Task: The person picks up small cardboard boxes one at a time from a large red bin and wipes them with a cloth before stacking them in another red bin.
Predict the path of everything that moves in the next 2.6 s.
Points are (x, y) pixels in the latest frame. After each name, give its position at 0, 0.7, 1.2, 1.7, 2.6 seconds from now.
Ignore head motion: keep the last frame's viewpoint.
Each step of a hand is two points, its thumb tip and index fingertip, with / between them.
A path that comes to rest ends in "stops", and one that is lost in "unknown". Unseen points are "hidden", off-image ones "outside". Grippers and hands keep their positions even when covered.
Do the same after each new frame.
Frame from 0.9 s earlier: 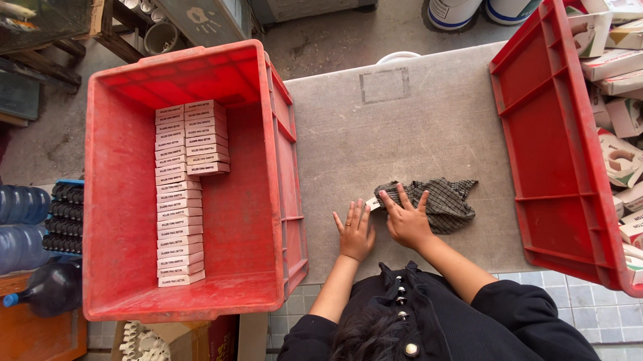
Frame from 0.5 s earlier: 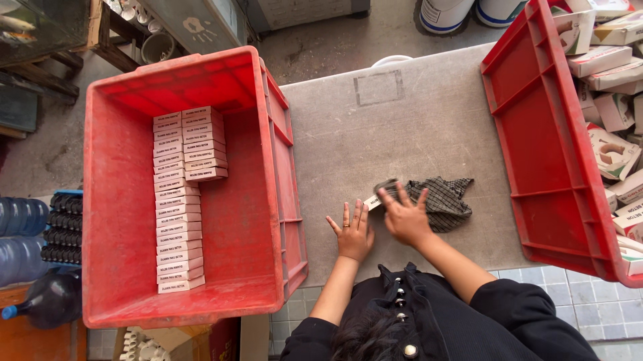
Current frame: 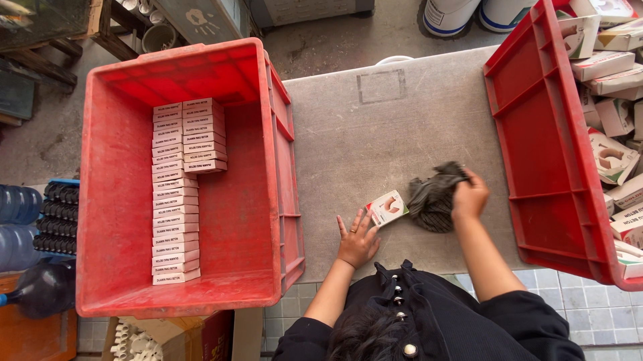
left hand: (380, 238)/(379, 226) (379, 227)/(363, 198) (381, 228)/(357, 196) (378, 229)/(353, 196) (372, 223)/(342, 202)
right hand: (461, 182)/(464, 167) (379, 214)/(376, 193) (398, 213)/(395, 194) (399, 192)/(394, 179) (396, 202)/(398, 192)

